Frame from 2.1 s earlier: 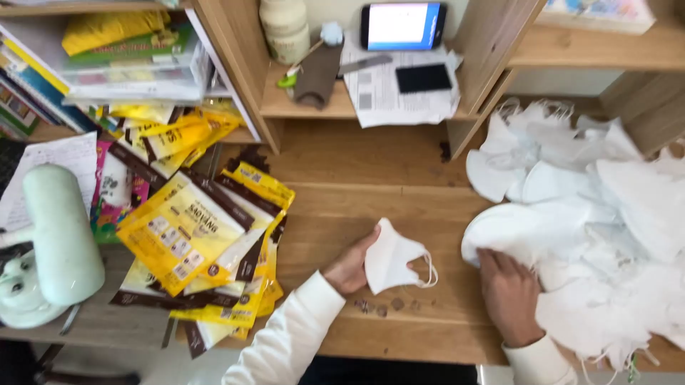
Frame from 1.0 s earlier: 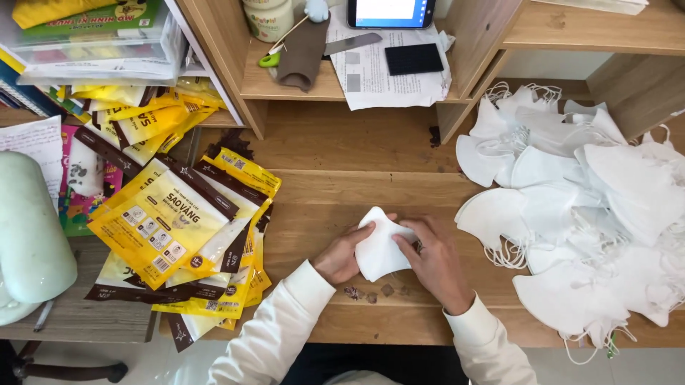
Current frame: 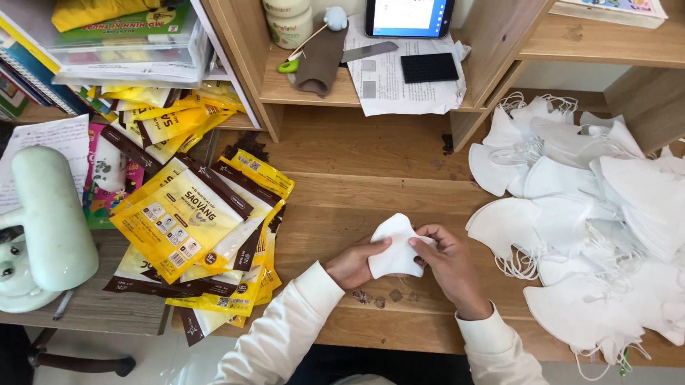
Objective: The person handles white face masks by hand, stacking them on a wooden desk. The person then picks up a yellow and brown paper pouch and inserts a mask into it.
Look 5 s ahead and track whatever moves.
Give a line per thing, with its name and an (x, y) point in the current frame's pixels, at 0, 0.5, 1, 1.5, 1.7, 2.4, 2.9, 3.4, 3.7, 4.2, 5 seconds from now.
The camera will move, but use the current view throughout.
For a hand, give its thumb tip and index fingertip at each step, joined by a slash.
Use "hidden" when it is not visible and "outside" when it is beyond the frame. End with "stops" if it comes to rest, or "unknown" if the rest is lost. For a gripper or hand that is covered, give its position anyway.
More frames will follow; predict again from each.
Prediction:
white face mask: (503, 225) (503, 225) (503, 225) (503, 225) (503, 225) (505, 227) (518, 224) (536, 222) (458, 268) (397, 256) hidden
left hand: (393, 239)/(409, 231) (387, 227)/(415, 236) (370, 216)/(417, 235) (385, 228)/(417, 236) (382, 226)/(414, 229) (370, 215)/(416, 227) (367, 216)/(413, 233) (367, 213)/(411, 229) (378, 217)/(420, 231) (377, 218)/(418, 238) (398, 240)/(419, 246)
right hand: (412, 240)/(415, 238) (416, 242)/(411, 250) (413, 246)/(411, 252) (418, 248)/(412, 253) (448, 239)/(446, 226) (517, 221)/(529, 203) (544, 218)/(552, 208) (570, 211)/(609, 185) (470, 231)/(463, 224) (399, 222)/(406, 219) (398, 223)/(400, 211)

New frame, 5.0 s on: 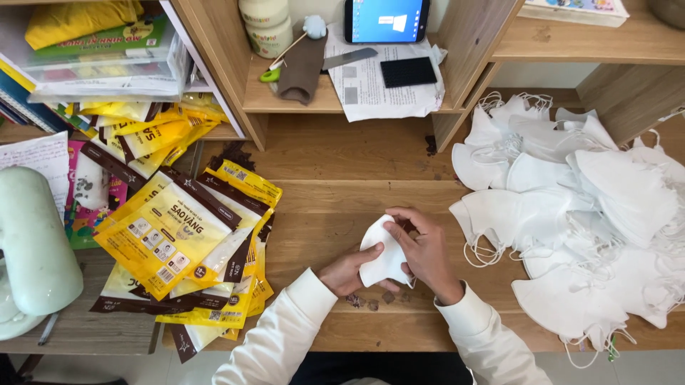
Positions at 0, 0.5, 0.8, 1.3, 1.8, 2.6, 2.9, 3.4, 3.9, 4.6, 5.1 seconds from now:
white face mask: (507, 217) (507, 217) (507, 217) (507, 217) (498, 218) (537, 218) (457, 267) (380, 256) hidden hidden hidden
left hand: (385, 241)/(406, 246) (369, 223)/(404, 236) (364, 216)/(404, 233) (370, 222)/(406, 238) (350, 220)/(399, 232) (356, 217)/(398, 230) (361, 215)/(403, 231) (363, 217)/(401, 239) (365, 218)/(402, 241) (359, 218)/(397, 229) (384, 237)/(399, 236)
right hand: (384, 225)/(385, 212) (390, 225)/(380, 212) (390, 228)/(377, 215) (391, 231)/(382, 217) (486, 208)/(508, 199) (574, 197)/(613, 172) (473, 227)/(467, 216) (378, 224)/(378, 222) (380, 221)/(378, 217) (390, 227)/(381, 215) (390, 231)/(384, 217)

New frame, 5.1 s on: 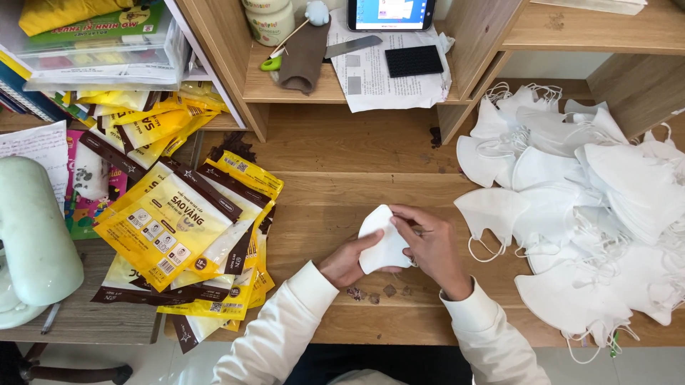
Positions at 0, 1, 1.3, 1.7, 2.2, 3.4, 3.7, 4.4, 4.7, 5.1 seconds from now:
white face mask: (488, 212) (488, 212) (488, 212) (488, 212) (488, 212) (407, 272) (381, 249) hidden hidden hidden
left hand: (387, 229)/(402, 228) (384, 230)/(401, 230) (383, 229)/(401, 227) (381, 223)/(400, 228) (374, 218)/(399, 224) (359, 209)/(395, 218) (360, 206)/(404, 222) (364, 210)/(403, 224) (362, 208)/(403, 221) (369, 216)/(404, 226)
right hand: (393, 222)/(387, 209) (404, 231)/(393, 224) (400, 227)/(391, 216) (406, 234)/(401, 219) (449, 232)/(445, 219) (418, 246)/(423, 237) (382, 223)/(389, 217) (384, 224)/(386, 206) (391, 220)/(382, 199) (397, 226)/(375, 211)

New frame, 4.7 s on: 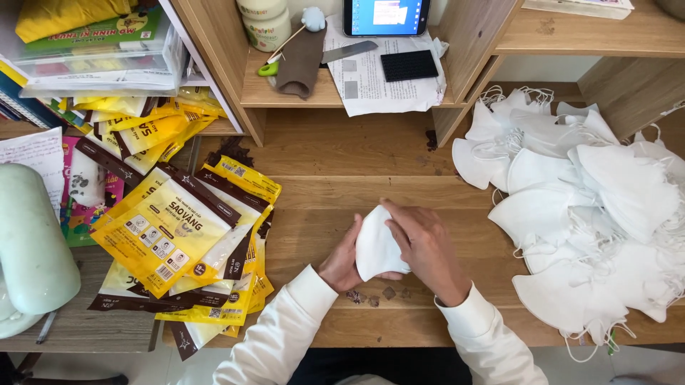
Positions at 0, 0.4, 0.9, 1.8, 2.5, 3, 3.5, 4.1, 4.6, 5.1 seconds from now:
stack of white face masks: (378, 245) (379, 251) (377, 237) (374, 233) (375, 235) (376, 245) (374, 243) (376, 244) (375, 234) (371, 231)
white face mask: (477, 165) (477, 165) (477, 165) (477, 165) (414, 272) (378, 249) hidden hidden hidden hidden
left hand: (360, 210)/(400, 222) (367, 218)/(401, 228) (370, 221)/(394, 227) (365, 215)/(389, 222) (348, 208)/(392, 221) (352, 214)/(399, 226) (357, 210)/(397, 223) (364, 214)/(400, 226) (374, 224)/(392, 223) (366, 221)/(386, 220)
right hand: (388, 222)/(380, 201) (395, 227)/(373, 213) (400, 238)/(395, 231) (477, 200)/(476, 181) (415, 234)/(416, 220) (379, 218)/(389, 220) (379, 215)/(391, 216) (380, 212)/(385, 207) (397, 247)/(394, 220) (421, 233)/(415, 207)

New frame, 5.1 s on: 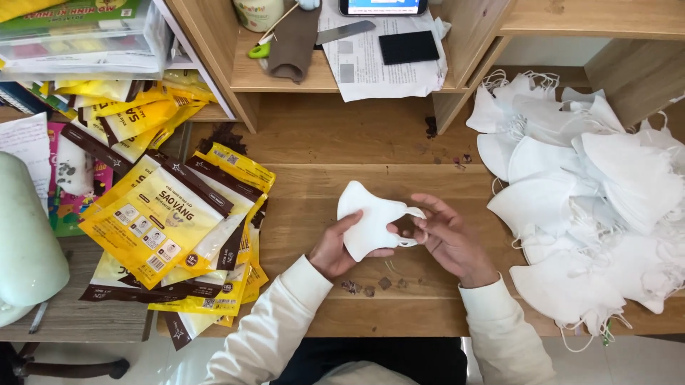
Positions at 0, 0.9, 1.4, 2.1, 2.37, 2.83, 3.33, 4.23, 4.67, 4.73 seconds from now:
stack of white face masks: (368, 220) (375, 223) (377, 230) (383, 227) (381, 237) (382, 235) (377, 228) stops
white face mask: (529, 203) (529, 203) (529, 203) (529, 203) (529, 203) (529, 203) (534, 194) (542, 209) (496, 217) (488, 218)
left hand: (363, 211)/(383, 209) (377, 219)/(390, 214) (389, 244)/(391, 208) (386, 232)/(398, 230) (385, 227)/(397, 227) (388, 224)/(391, 221) (378, 216)/(381, 215) (374, 220)/(380, 215) (377, 212)/(379, 211) (377, 212)/(379, 212)
right hand: (419, 223)/(413, 196) (414, 222)/(413, 197) (373, 238)/(380, 208) (375, 241)/(383, 197) (394, 230)/(399, 238) (401, 225)/(400, 238) (501, 208)/(496, 191) (579, 202)/(592, 204) unknown

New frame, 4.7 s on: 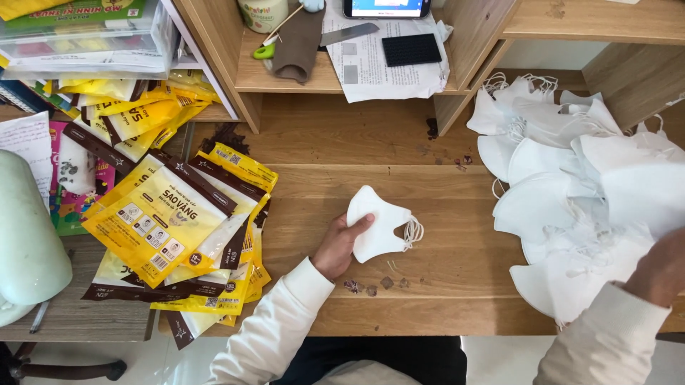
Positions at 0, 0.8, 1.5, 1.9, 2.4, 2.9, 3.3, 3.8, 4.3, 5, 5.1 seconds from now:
stack of white face masks: (375, 225) (363, 211) (363, 213) (372, 226) (377, 226) (372, 220) (371, 219) (367, 221) (373, 221) (379, 226) (380, 227)
white face mask: (486, 219) (369, 238) (375, 229) (373, 226) hidden hidden hidden hidden hidden hidden hidden
left hand: (378, 212)/(379, 212) (378, 216)/(380, 207) (368, 206)/(381, 206) (350, 195)/(373, 207) (378, 216)/(385, 217) (376, 218)/(383, 220) (366, 210)/(382, 215) (343, 202)/(375, 211) (380, 221)/(383, 219) stops

